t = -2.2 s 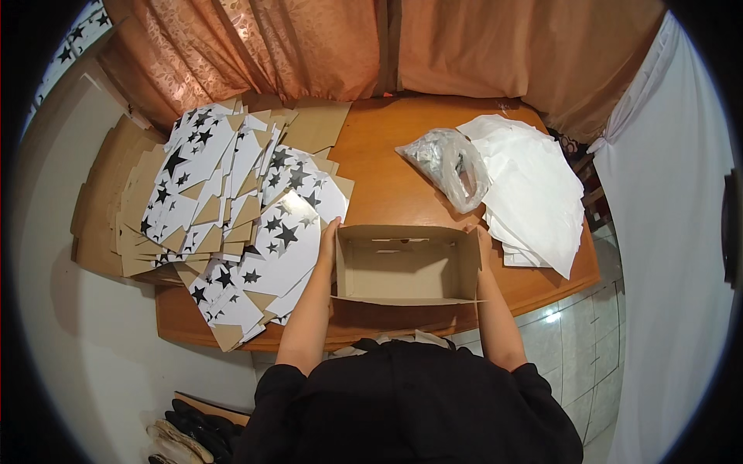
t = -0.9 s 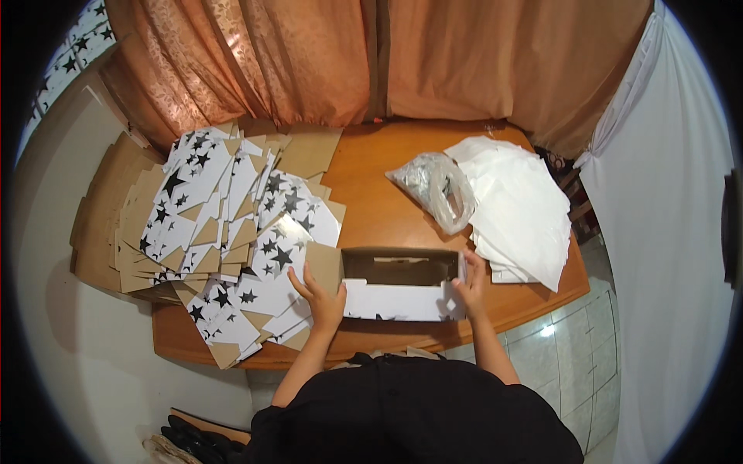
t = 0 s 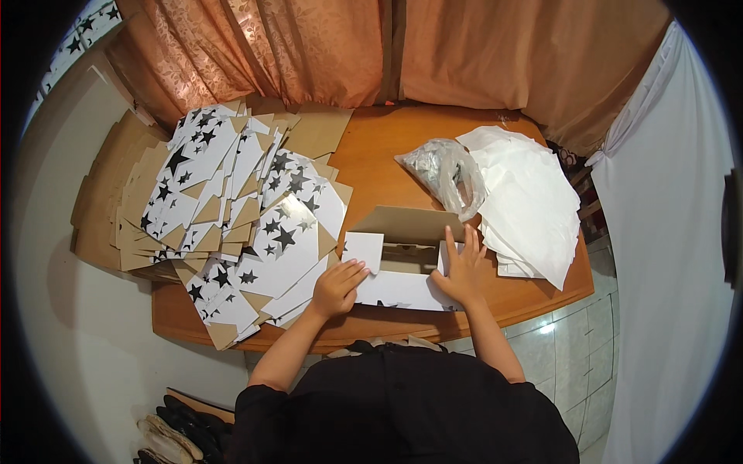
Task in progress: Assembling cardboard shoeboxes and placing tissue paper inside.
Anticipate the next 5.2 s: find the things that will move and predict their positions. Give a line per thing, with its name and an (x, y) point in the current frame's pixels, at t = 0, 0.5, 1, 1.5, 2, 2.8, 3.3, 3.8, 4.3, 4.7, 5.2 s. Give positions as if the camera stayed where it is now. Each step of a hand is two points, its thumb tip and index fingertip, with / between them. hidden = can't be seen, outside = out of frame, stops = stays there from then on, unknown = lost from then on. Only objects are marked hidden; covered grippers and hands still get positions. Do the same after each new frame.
white shoebox with black stars: (404, 267) (408, 271) (407, 271) (405, 269) (406, 271) (401, 287) (402, 286) (403, 285) (402, 281) (400, 282) hidden
left hand: (355, 283)/(367, 269) (367, 282)/(368, 266) (356, 246)/(351, 226) (374, 258)/(342, 224) (347, 236)/(347, 236) (321, 268)/(333, 258) (339, 321)/(327, 291) (344, 324)/(341, 298) (376, 331)/(375, 305) (402, 334)/(391, 306) unknown
right hand: (436, 269)/(449, 228) (452, 262)/(468, 233) (451, 266)/(459, 240) (437, 264)/(453, 239) (474, 245)/(474, 251) (447, 311)/(467, 272) (458, 310)/(463, 294) (460, 313)/(470, 292) (436, 315)/(434, 285) (405, 337)/(412, 303) (398, 305)/(398, 282)

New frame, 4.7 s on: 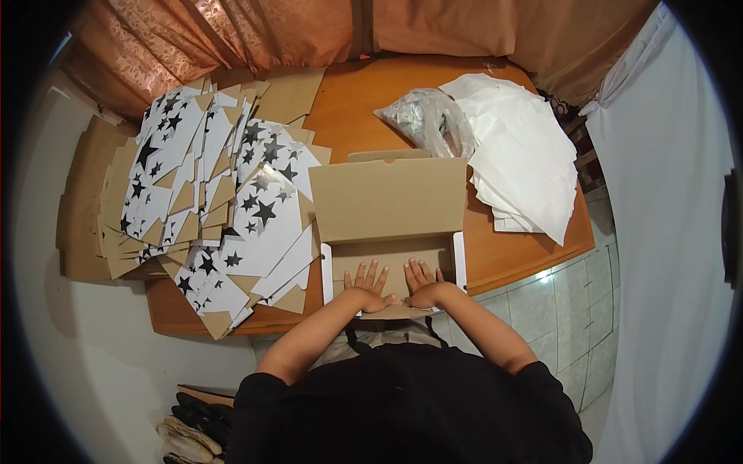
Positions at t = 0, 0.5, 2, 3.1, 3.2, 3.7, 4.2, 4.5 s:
white shoebox with black stars: (391, 246) hidden (424, 212) (424, 212) (424, 212) (424, 209) (437, 204) (439, 205)
white tissue paper sheet: (525, 160) (525, 160) (526, 201) (394, 215) (383, 222) (412, 223) (422, 225) (419, 232)
right hand: (403, 302)/(407, 265) (391, 269)/(389, 244) (574, 234)/(571, 230) (456, 235)/(462, 236) (447, 236)/(454, 236) (465, 239)/(469, 245) (486, 246)/(489, 235) (488, 257)/(489, 242)

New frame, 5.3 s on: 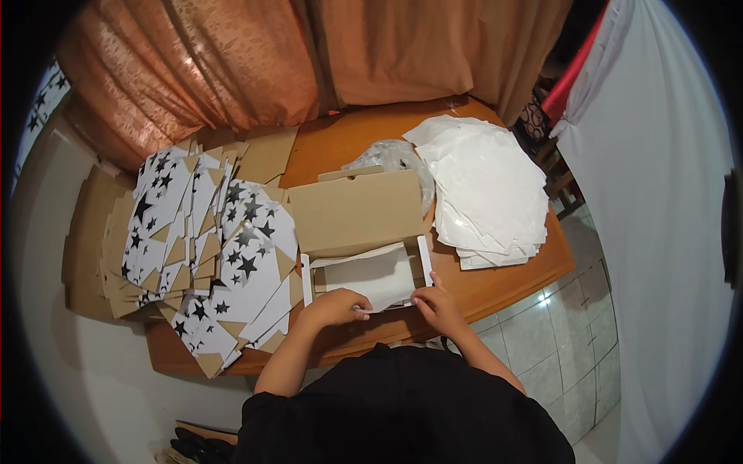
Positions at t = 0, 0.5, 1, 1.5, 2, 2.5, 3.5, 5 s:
left hand: (368, 321)/(369, 310) (352, 278)/(346, 258) (364, 278)/(369, 270) (356, 290)/(360, 288) (375, 292)/(372, 274) (373, 294)/(370, 273) (358, 262)/(363, 256) (386, 309)/(371, 300)
right hand: (417, 301)/(417, 298) (406, 268)/(413, 260) (400, 266)/(401, 231) (408, 264)/(407, 266) (416, 239)/(405, 235) (417, 208)/(415, 198) (416, 196)/(416, 196) (381, 275)/(380, 264)

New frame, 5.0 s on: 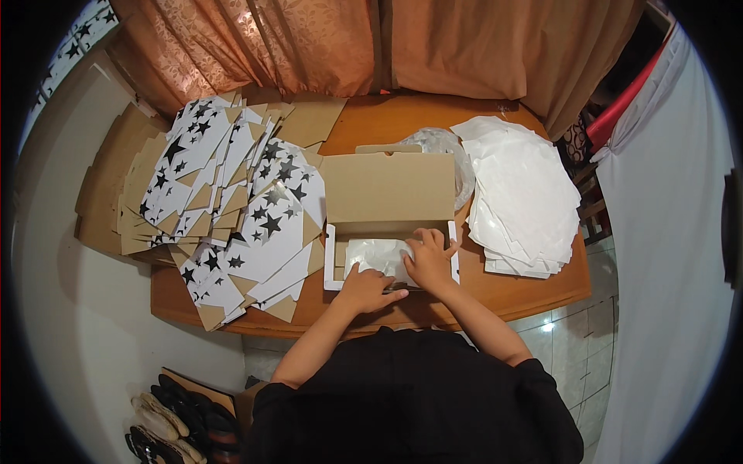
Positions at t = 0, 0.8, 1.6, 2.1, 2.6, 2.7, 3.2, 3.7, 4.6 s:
white shoebox with black stars: (390, 230) (388, 230) (385, 267) (385, 262) (385, 264) (387, 263) (388, 253) stops
left hand: (404, 294)/(390, 282) (377, 292)/(372, 291) (372, 313)/(376, 305) (367, 313)/(373, 305) (348, 291)/(350, 272) (349, 289)/(353, 271) (355, 285)/(356, 267) stops
right hand: (406, 258)/(407, 248) (447, 179)/(466, 166) (415, 296)/(447, 289) (411, 305)/(429, 293) (419, 308)/(426, 296) (425, 303)/(429, 290) (382, 298)/(379, 291) (385, 300)/(381, 293) (388, 287)/(393, 276)

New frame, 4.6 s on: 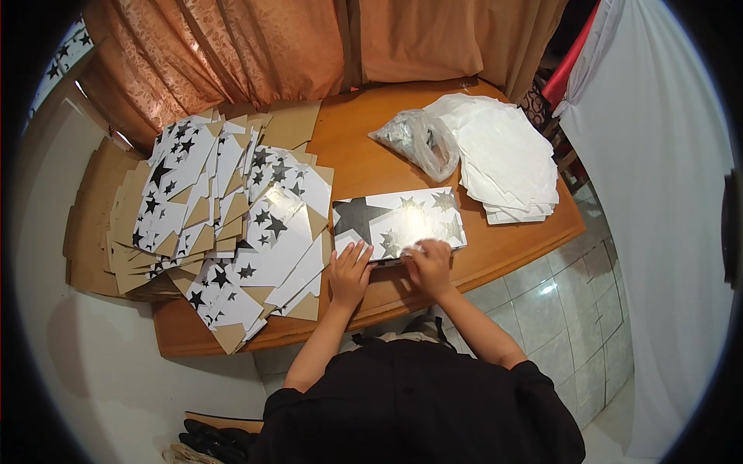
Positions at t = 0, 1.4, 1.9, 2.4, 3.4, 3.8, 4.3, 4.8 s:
white shoebox with black stars: (398, 225) (335, 210) (167, 224) hidden hidden hidden hidden hidden
left hand: (372, 266)/(370, 248) (277, 294)/(249, 281) (130, 387)/(101, 357) unknown
right hand: (407, 258)/(410, 245) (438, 238)/(434, 177) (350, 179)/(354, 104) unknown

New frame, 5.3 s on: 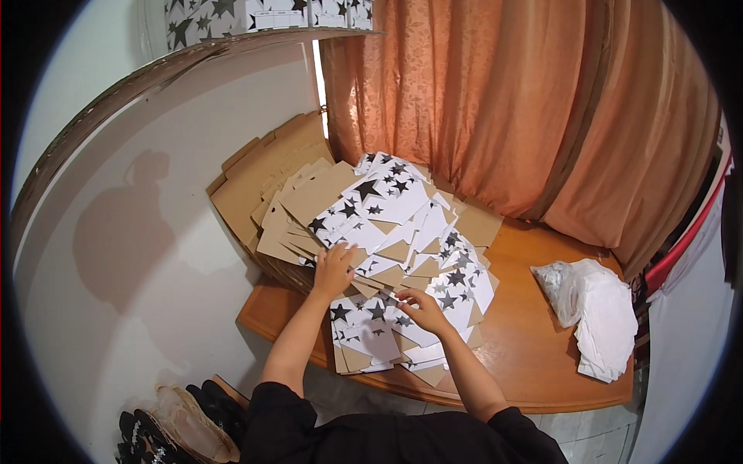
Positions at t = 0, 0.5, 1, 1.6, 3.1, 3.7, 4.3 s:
white shoebox with black stars: (358, 209) (379, 198) (466, 287) (548, 300) (488, 366) (501, 366) (507, 357)
left hand: (352, 268)/(355, 252) (346, 210)/(341, 210) (371, 222)/(376, 236) (530, 268)/(530, 274) (460, 314)/(466, 322) (492, 329)/(493, 309) (480, 332)/(484, 309)
right hand: (399, 304)/(396, 297) (450, 306)/(450, 296) (582, 310)/(576, 300) (596, 312)/(581, 301) (541, 355)/(541, 353) (546, 353)/(546, 355) (559, 357)/(569, 336)

